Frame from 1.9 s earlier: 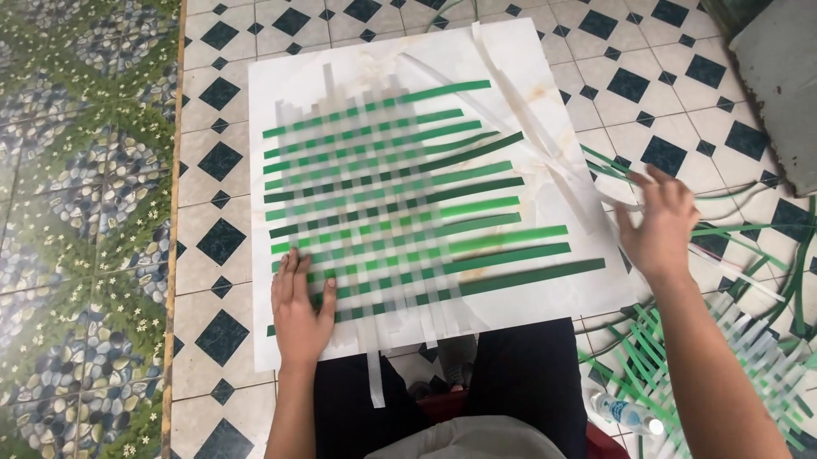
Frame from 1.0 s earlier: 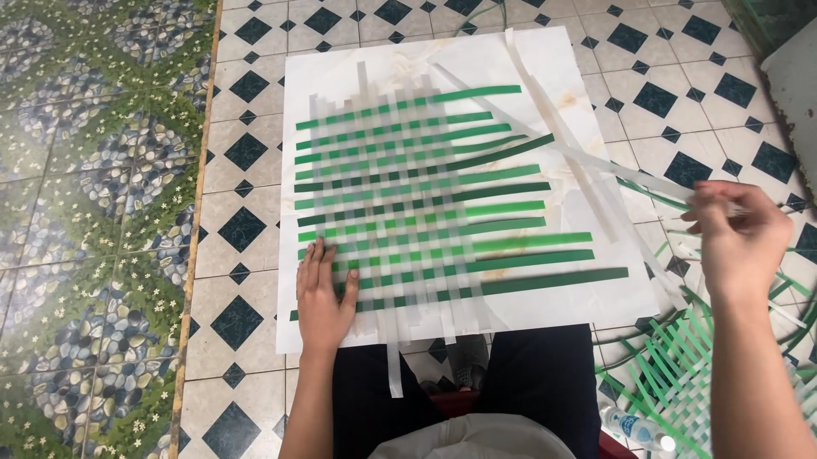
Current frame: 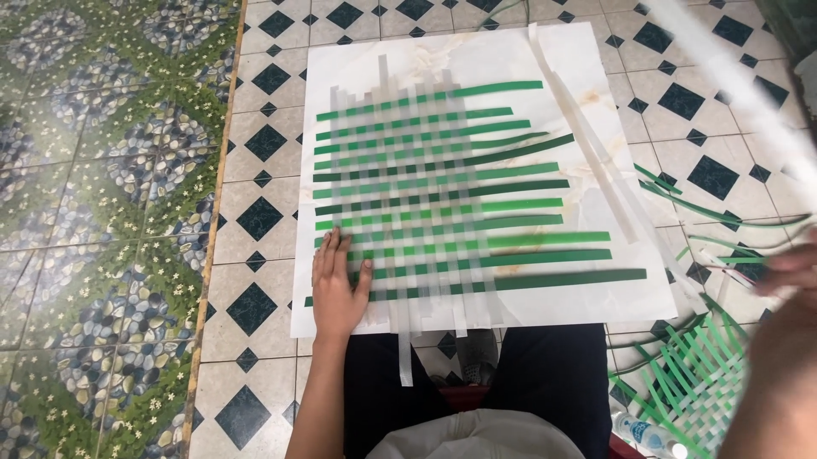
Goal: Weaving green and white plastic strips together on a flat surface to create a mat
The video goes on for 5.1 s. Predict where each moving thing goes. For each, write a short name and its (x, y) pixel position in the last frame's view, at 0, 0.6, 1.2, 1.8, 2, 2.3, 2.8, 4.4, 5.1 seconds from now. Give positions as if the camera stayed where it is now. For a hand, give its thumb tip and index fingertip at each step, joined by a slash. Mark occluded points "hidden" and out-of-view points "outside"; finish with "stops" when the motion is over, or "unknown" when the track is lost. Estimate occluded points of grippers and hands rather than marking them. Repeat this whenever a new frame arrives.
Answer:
translucent white plastic strip: (734, 87) (483, 176) (528, 168) (488, 170) (485, 172) (483, 180) (486, 189) outside (586, 395)
left hand: (368, 260)/(351, 236) (367, 260)/(350, 236) (366, 260)/(351, 236) (367, 260)/(351, 235) (367, 260)/(351, 235) (368, 260)/(352, 235) (369, 260)/(352, 236) (585, 399)/(575, 398) (561, 364)/(541, 356)
right hand: (801, 256)/(790, 233) (525, 322)/(527, 289) (531, 321)/(535, 287) (528, 321)/(518, 295) (525, 322)/(513, 300) (520, 329)/(505, 306) (547, 330)/(513, 333) (637, 452)/(614, 399) (593, 407)/(602, 417)

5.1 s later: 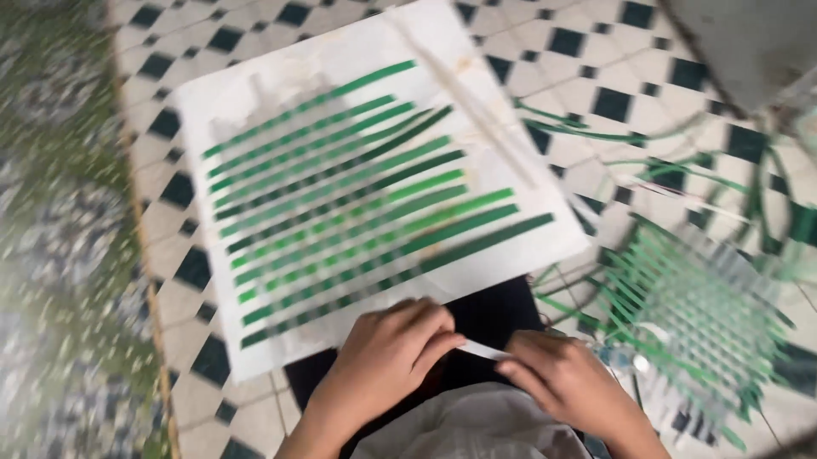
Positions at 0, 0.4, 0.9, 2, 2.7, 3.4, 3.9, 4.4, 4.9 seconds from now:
translucent white plastic strip: (492, 353) (486, 309) (465, 291) (478, 306) (475, 309) (471, 319) (473, 326) (498, 330) (541, 327)
left hand: (453, 333)/(436, 332) (388, 270)/(393, 262) (418, 280)/(406, 241) (418, 291)/(404, 245) (424, 284)/(418, 256) (425, 276)/(427, 263) (425, 283)/(420, 261) (427, 277)/(420, 247) (424, 277)/(423, 246)
right hand: (506, 361)/(520, 367) (503, 320)/(507, 329) (475, 301)/(470, 305) (485, 311)/(488, 320) (476, 305)/(474, 323) (464, 305)/(463, 318) (462, 306)/(460, 316) (482, 290)/(476, 298) (520, 260)/(520, 268)

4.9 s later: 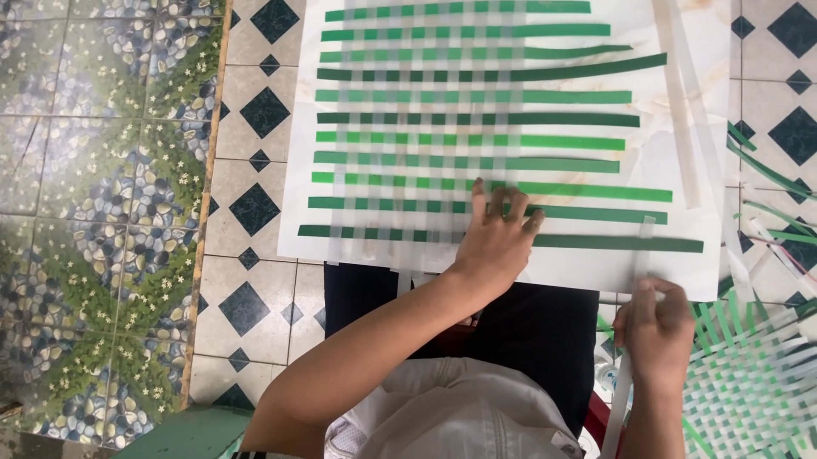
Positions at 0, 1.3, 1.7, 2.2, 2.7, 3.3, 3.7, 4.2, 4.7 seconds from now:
translucent white plastic strip: (627, 363) (645, 337) (636, 327) (620, 330) (606, 309) (614, 298) (616, 298) (612, 287) (613, 292)
left hand: (517, 246)/(534, 212) (606, 203)/(597, 175) (603, 203)/(596, 176) (605, 201)/(608, 167) (604, 201)/(608, 165) (603, 202)/(608, 164) (605, 202)/(612, 164) (598, 204)/(625, 167) (606, 204)/(609, 163)
right hand: (646, 284)/(635, 290) (651, 316)/(658, 292) (641, 301)/(641, 290) (627, 314)/(624, 303) (614, 313)/(611, 303) (621, 296)/(618, 286) (627, 295)/(624, 287) (623, 292)/(619, 270) (618, 293)/(621, 275)

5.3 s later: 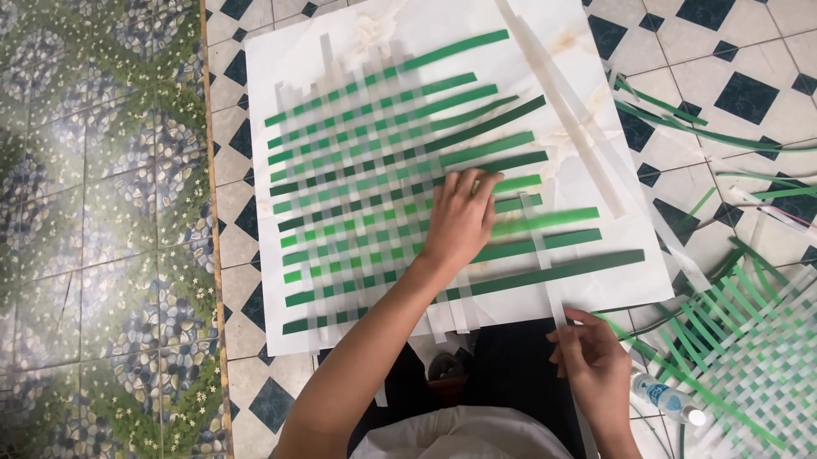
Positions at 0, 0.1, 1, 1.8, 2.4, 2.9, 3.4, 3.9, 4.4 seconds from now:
translucent white plastic strip: (559, 319) (560, 319) (554, 313) (549, 310) (548, 310) (550, 309) (541, 309) stops
left hand: (490, 199)/(499, 178) (491, 199)/(493, 175) (491, 204)/(494, 184) (472, 215)/(494, 184) (475, 212)/(495, 184) (471, 214)/(494, 186) (476, 215)/(493, 189) (492, 202)/(500, 179) (486, 202)/(500, 177)
right hand: (566, 328)/(563, 317) (569, 332)/(564, 320) (560, 315)/(566, 320) (554, 327)/(553, 334) (557, 326)/(562, 330) (558, 326)/(562, 332) (548, 325)/(549, 340) stops

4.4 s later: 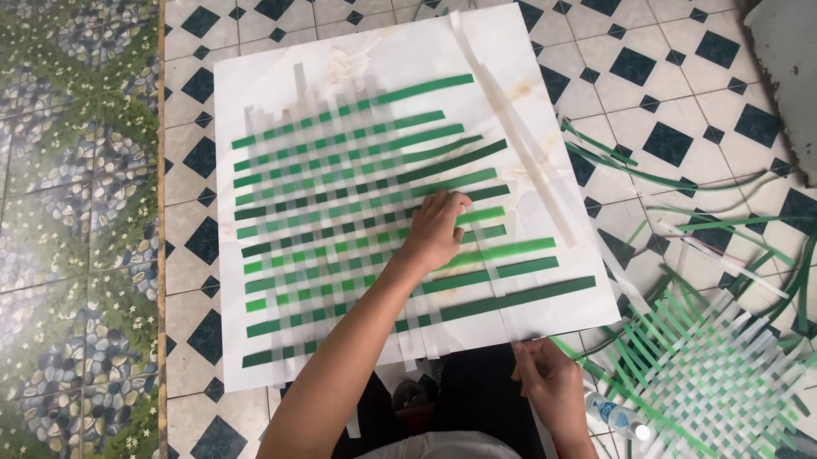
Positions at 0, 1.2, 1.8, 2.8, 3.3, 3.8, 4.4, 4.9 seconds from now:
translucent white plastic strip: (508, 331) (507, 331) (505, 324) (503, 326) (505, 321) (506, 313) (502, 304) (499, 299)
left hand: (455, 232)/(468, 208) (461, 234)/(467, 205) (460, 232)/(470, 200) (463, 231)/(466, 199) (463, 228)/(461, 210) (430, 195)/(436, 176) (420, 200)/(438, 176) (425, 200)/(438, 174)

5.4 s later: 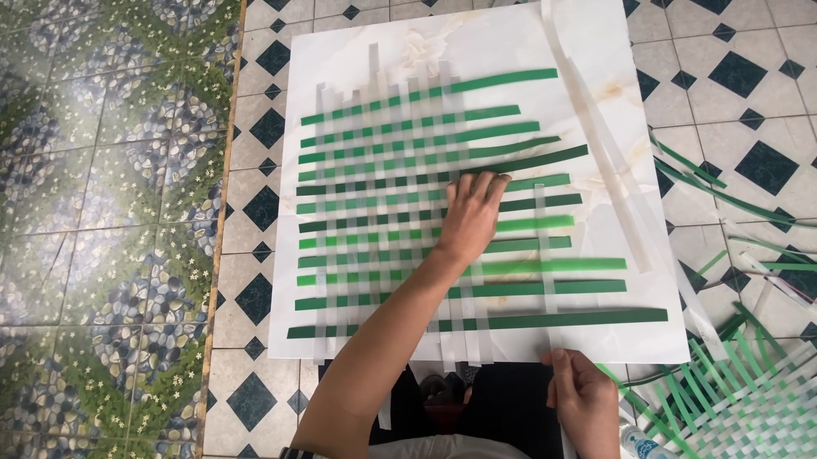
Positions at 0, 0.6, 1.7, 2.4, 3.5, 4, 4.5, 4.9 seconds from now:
translucent white plastic strip: (551, 312) (548, 316) (551, 318) (544, 308) (532, 300) stops
left hand: (480, 200)/(506, 179) (481, 205)/(507, 180) (480, 203)/(508, 179) (481, 199)/(508, 174) (483, 201)/(504, 153) (489, 200)/(500, 152) (488, 202)/(498, 156) (487, 203)/(504, 165)
right hand: (560, 355)/(543, 367) (555, 367)/(538, 377) (553, 365)/(539, 377) (548, 354)/(535, 364) (541, 352)/(537, 357) (543, 349)/(543, 351) (539, 355)/(536, 366) (537, 354)/(542, 377)

